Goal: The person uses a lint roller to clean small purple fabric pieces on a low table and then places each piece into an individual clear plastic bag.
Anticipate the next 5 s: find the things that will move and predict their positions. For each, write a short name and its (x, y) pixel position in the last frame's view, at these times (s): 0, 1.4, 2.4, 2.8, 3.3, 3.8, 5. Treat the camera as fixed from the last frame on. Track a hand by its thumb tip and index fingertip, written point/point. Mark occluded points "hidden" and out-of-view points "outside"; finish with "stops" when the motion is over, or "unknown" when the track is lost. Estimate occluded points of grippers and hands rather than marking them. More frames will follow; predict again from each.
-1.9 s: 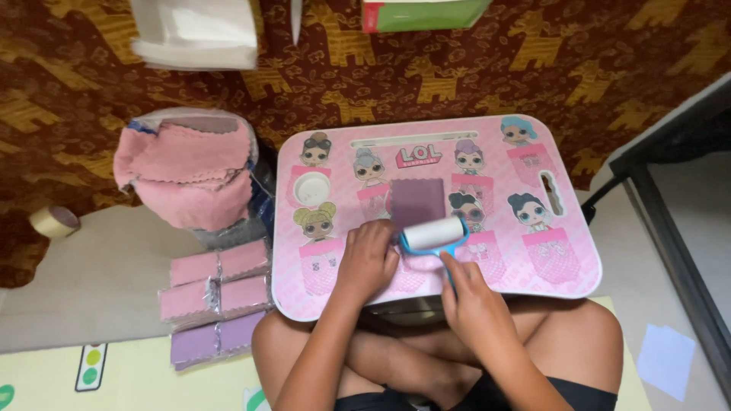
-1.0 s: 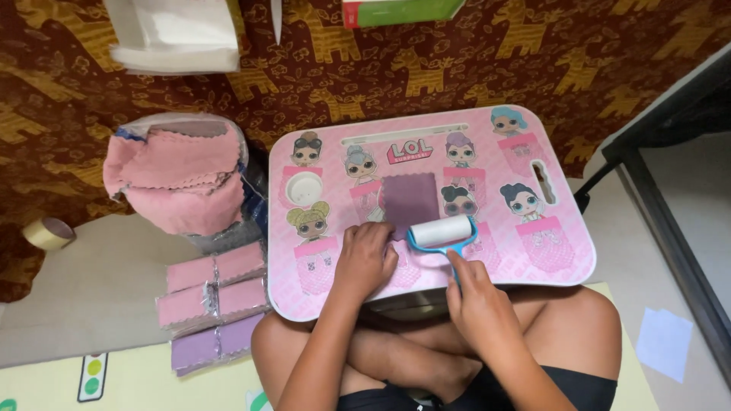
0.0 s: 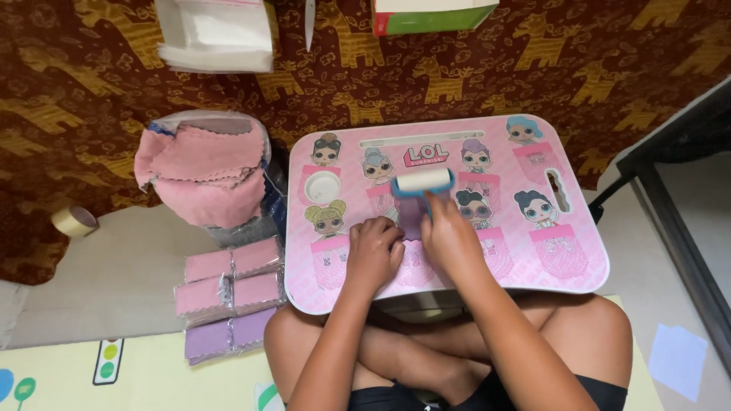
blue-handled lint roller: (424, 184) (483, 161) (483, 161) (483, 161) (483, 155) (451, 198) (450, 222)
purple fabric piece: (411, 213) (423, 209) (423, 205) (422, 203) (425, 201) (433, 181) (432, 195)
left hand: (398, 242)/(402, 240) (406, 239)/(402, 241) (401, 197)/(397, 199) (399, 195)/(395, 199) (408, 218)/(406, 211) (421, 237)/(421, 227) (407, 243)/(411, 228)
right hand: (428, 218)/(425, 195) (447, 252)/(449, 237) (451, 196)/(449, 203) (448, 190)/(448, 198) (478, 187)/(495, 162) (461, 236)/(455, 206) (454, 261)/(450, 233)

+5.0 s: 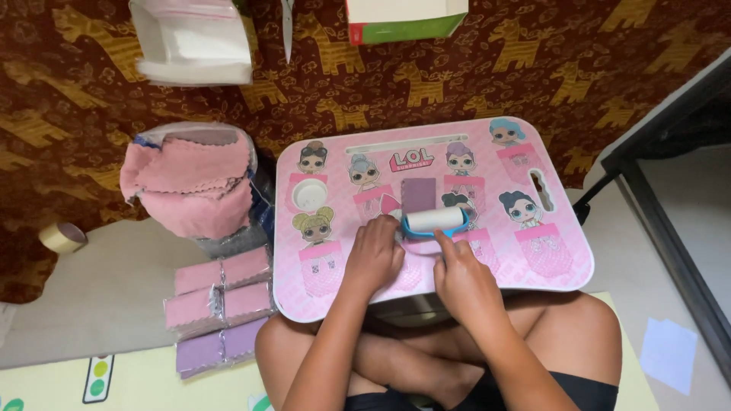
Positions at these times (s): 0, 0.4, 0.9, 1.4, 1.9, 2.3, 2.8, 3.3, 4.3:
blue-handled lint roller: (436, 224) (426, 190) (470, 162) (476, 164) (476, 164) (476, 164) (450, 185) (417, 184) (430, 223)
purple fabric piece: (418, 198) (412, 213) (420, 206) (419, 208) (415, 192) (417, 204) (415, 206) (411, 211) (413, 197)
left hand: (395, 246)/(398, 231) (409, 246)/(411, 233) (402, 231)/(400, 212) (408, 196)/(403, 185) (398, 193)/(408, 176) (405, 241)/(416, 229) (406, 244)/(410, 235) (404, 244)/(410, 234) (397, 246)/(397, 242)
right hand: (441, 263)/(436, 235) (428, 222)/(425, 198) (471, 196)/(473, 170) (459, 198)/(467, 176) (431, 192)/(423, 178) (445, 226)/(438, 223) (463, 229)/(459, 201) (425, 224)/(419, 198) (442, 270)/(433, 236)

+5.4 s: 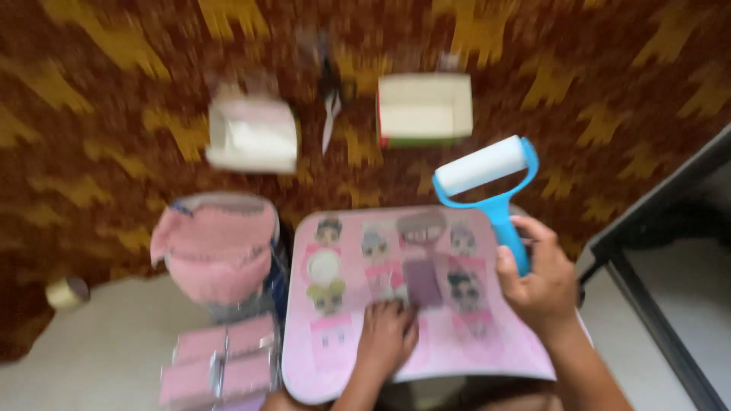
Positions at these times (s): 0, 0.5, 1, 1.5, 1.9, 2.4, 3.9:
blue-handled lint roller: (487, 177) (434, 93) (405, 119) (428, 133) stops
clear plastic bag: hidden hidden hidden hidden hidden (256, 133) (382, 317)
left hand: (416, 326)/(416, 309) (412, 321)/(416, 306) (412, 323)/(417, 306) (414, 325)/(416, 311) (411, 323)/(412, 314) (409, 323)/(416, 297) (362, 323)/(351, 273)
right hand: (504, 256)/(519, 221) (501, 137)/(468, 127) (429, 141)/(434, 144) (286, 166)/(283, 152) (279, 152)/(289, 163) (268, 129)/(264, 126) (426, 293)/(443, 284)

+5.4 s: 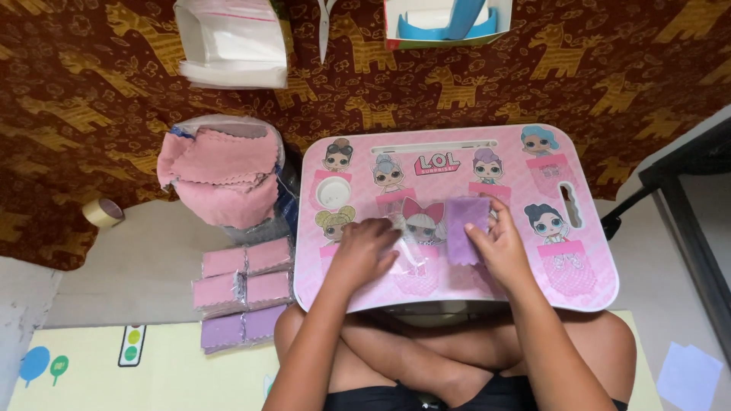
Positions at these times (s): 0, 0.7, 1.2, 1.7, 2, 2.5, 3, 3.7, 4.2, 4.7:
purple fabric piece: (466, 229) (457, 233) (457, 232) (464, 228) (452, 237) (449, 240) (449, 245) (452, 245) (452, 253) (453, 254)
clear plastic bag: (409, 245) (421, 249) (422, 250) (427, 253) (427, 254) (425, 247) (429, 246) (433, 246) (437, 247) (439, 248)
left hand: (396, 254)/(399, 237) (426, 258)/(427, 248) (422, 258)/(423, 248) (426, 259)/(430, 246) (435, 261)/(429, 224) (424, 259)/(424, 220) (431, 248)/(429, 226) (434, 241)/(432, 228) (432, 243)/(437, 225) (435, 245)/(437, 225)
right hand: (470, 229)/(485, 198) (458, 230)/(463, 214) (460, 229)/(468, 214) (468, 231)/(494, 200) (449, 239)/(476, 196) (453, 240)/(469, 198) (455, 238)/(459, 222) (456, 233)/(466, 220) (446, 246)/(451, 224) (462, 238)/(451, 223)

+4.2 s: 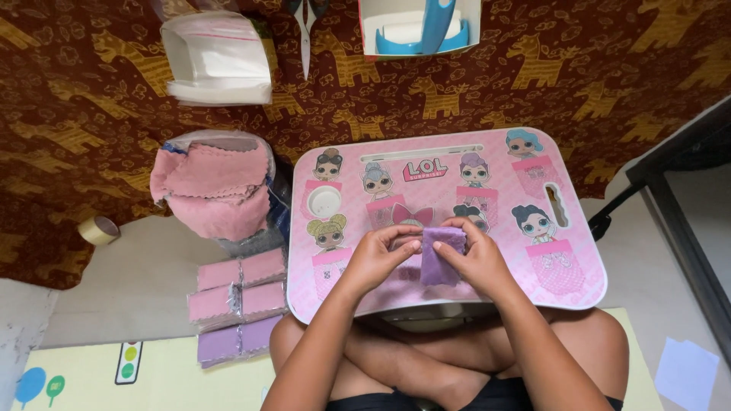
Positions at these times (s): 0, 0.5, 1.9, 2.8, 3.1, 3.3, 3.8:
purple fabric piece: (441, 256) (441, 257) (420, 249) (429, 254) (429, 253) (432, 257) (431, 262)
clear plastic bag: (425, 251) (427, 251) (420, 241) (429, 236) stops
left hand: (420, 247)/(424, 229) (422, 249)/(425, 229) (428, 246)/(435, 235) (408, 241)/(414, 228) (413, 237)/(419, 224) (408, 243)/(408, 217) (403, 244)/(405, 225)
right hand: (434, 250)/(439, 228) (449, 241)/(438, 227) (437, 245)/(420, 219) (454, 239)/(462, 202) (453, 239)/(462, 199) (454, 240)/(462, 199) (448, 243)/(452, 213)

